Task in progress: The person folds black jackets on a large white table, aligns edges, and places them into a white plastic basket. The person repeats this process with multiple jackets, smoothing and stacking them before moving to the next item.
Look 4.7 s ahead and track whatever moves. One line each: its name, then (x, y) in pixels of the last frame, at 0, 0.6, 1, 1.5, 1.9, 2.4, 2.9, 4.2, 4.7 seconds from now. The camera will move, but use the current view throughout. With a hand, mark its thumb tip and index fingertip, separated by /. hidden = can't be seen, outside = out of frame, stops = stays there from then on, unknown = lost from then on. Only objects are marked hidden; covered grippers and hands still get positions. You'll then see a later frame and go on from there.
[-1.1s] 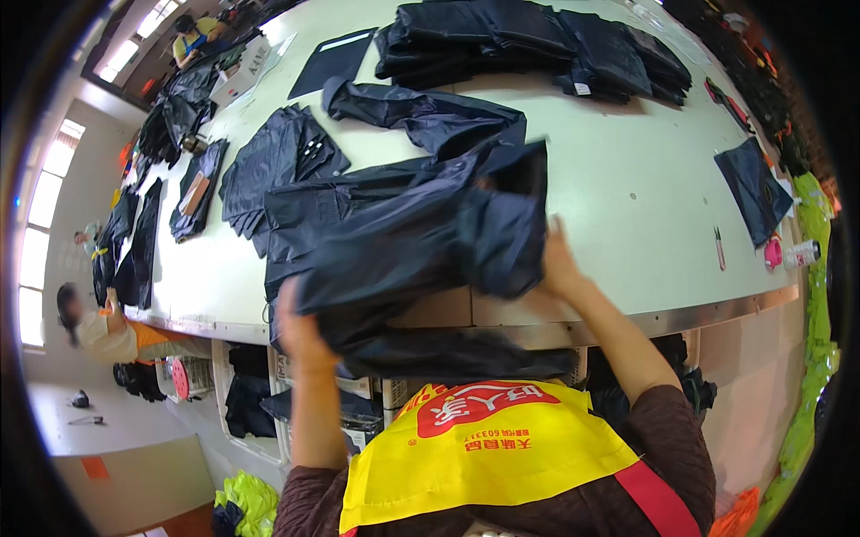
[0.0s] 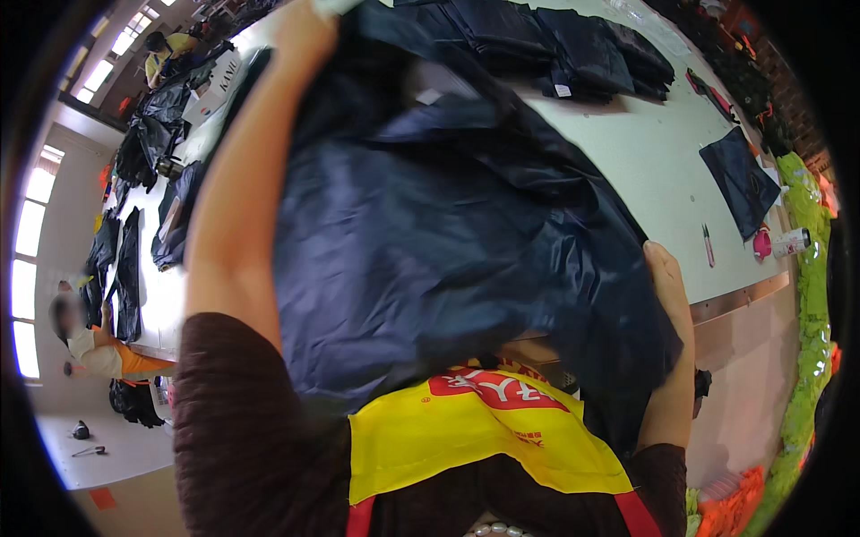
black jacket: (450, 235) (411, 228) (404, 227) (422, 223) (442, 215) (445, 228) (455, 228) (429, 239) (443, 236)
left hand: (326, 16)/(304, 7) (339, 305)/(306, 290) (334, 299)/(301, 282) (338, 304)/(309, 279) (329, 296)/(299, 274) (369, 337)/(343, 302) (483, 359)/(489, 313) (338, 337)/(322, 305) (316, 266)/(320, 276)
right hand: (645, 249)/(635, 257) (573, 304)/(571, 274) (575, 295)/(572, 277) (575, 234)/(573, 220) (611, 159)/(618, 131) (577, 267)/(604, 241) (612, 357)/(602, 354) (563, 343)/(556, 311) (598, 239)/(607, 239)

